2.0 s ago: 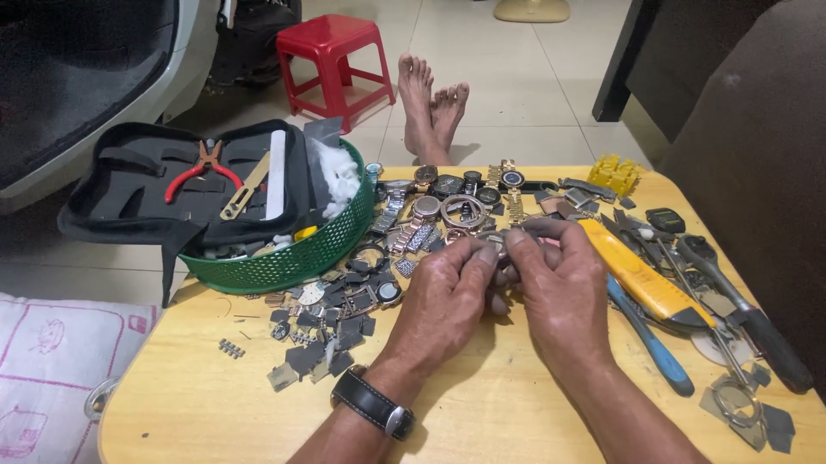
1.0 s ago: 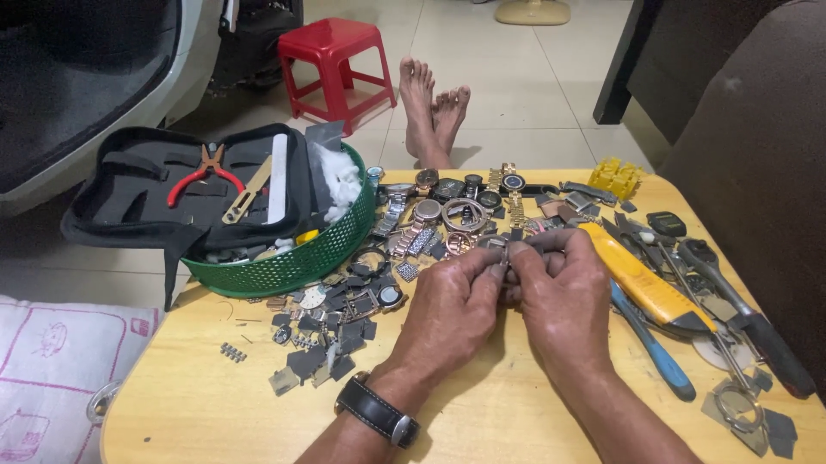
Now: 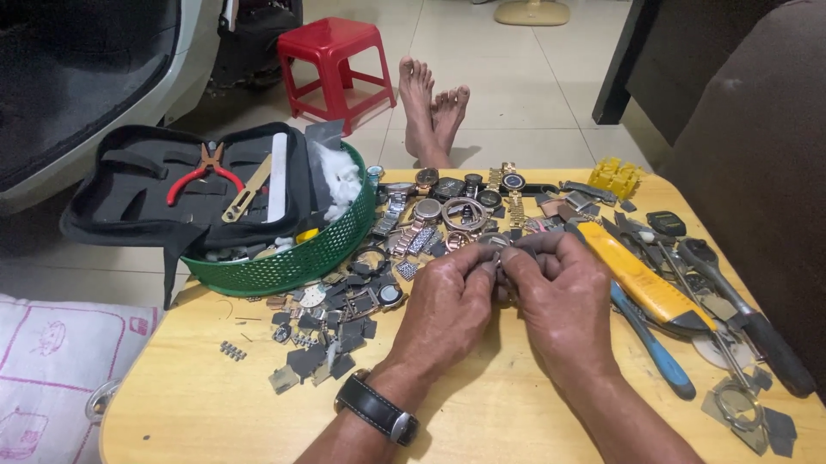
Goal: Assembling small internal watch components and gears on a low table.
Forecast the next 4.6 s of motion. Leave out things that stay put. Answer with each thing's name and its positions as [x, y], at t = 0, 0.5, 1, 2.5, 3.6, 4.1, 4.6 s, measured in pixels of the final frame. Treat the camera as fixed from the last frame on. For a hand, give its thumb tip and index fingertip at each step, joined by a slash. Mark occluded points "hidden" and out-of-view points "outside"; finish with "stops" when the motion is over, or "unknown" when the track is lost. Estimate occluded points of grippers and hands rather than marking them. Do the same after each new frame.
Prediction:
right hand: [508, 255]/[514, 245] [518, 248]/[522, 240] [522, 243]/[526, 236] [521, 246]/[523, 239] [522, 243]/[519, 232] [517, 245]/[516, 237] [513, 249]/[518, 241]

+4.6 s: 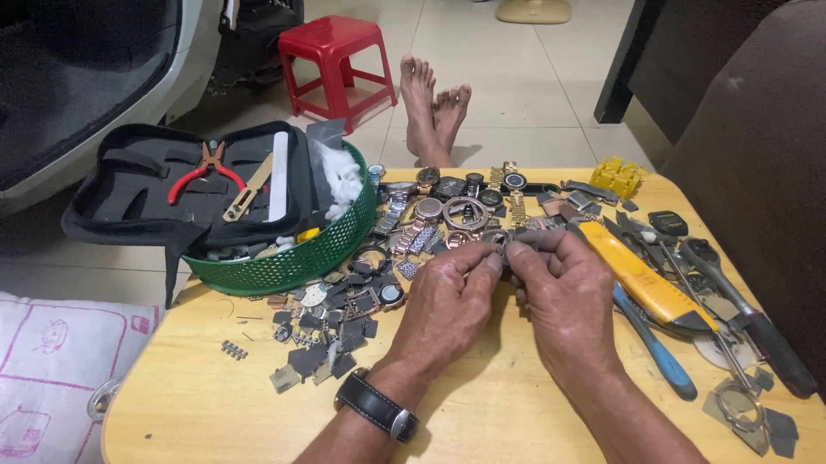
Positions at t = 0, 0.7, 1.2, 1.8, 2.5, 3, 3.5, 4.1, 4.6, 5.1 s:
left hand: [488, 264]/[512, 260] [491, 260]/[516, 267] [493, 260]/[513, 276] [494, 265]/[517, 272] [496, 280]/[518, 259] [494, 283]/[517, 270] [501, 274]/[523, 258] [494, 276]/[515, 260] [492, 262]/[510, 268] [488, 270]/[512, 260]
right hand: [514, 249]/[520, 241] [524, 238]/[529, 229] [521, 241]/[522, 226] [518, 248]/[521, 234] [517, 248]/[519, 238] [507, 256]/[514, 243] [520, 242]/[528, 230] [525, 253]/[530, 243] [519, 248]/[519, 239] [523, 247]/[548, 228]

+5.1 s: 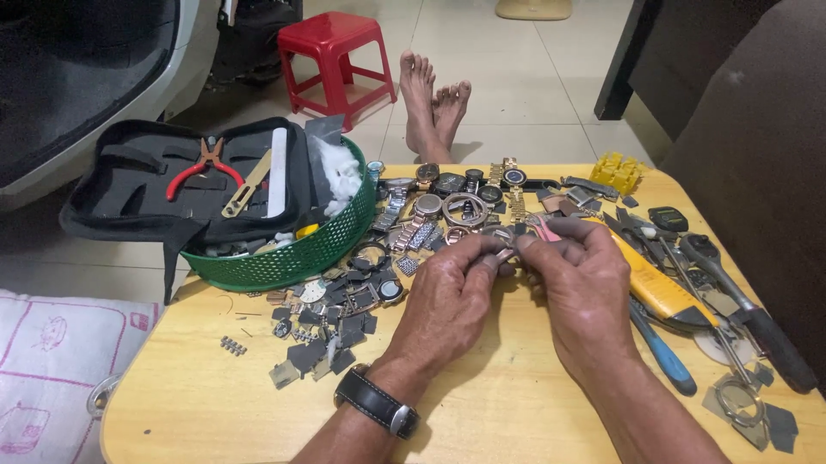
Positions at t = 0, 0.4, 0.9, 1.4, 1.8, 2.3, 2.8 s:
left hand: [488, 265]/[513, 255] [485, 268]/[514, 253] [492, 266]/[518, 252] [485, 260]/[512, 246] [492, 267]/[515, 251] [482, 260]/[505, 244] [514, 263]/[520, 252]
right hand: [524, 242]/[549, 223] [523, 234]/[550, 222] [529, 228]/[540, 229] [529, 239]/[537, 238] [525, 234]/[536, 242] [526, 241]/[537, 237] [526, 237]/[532, 248]

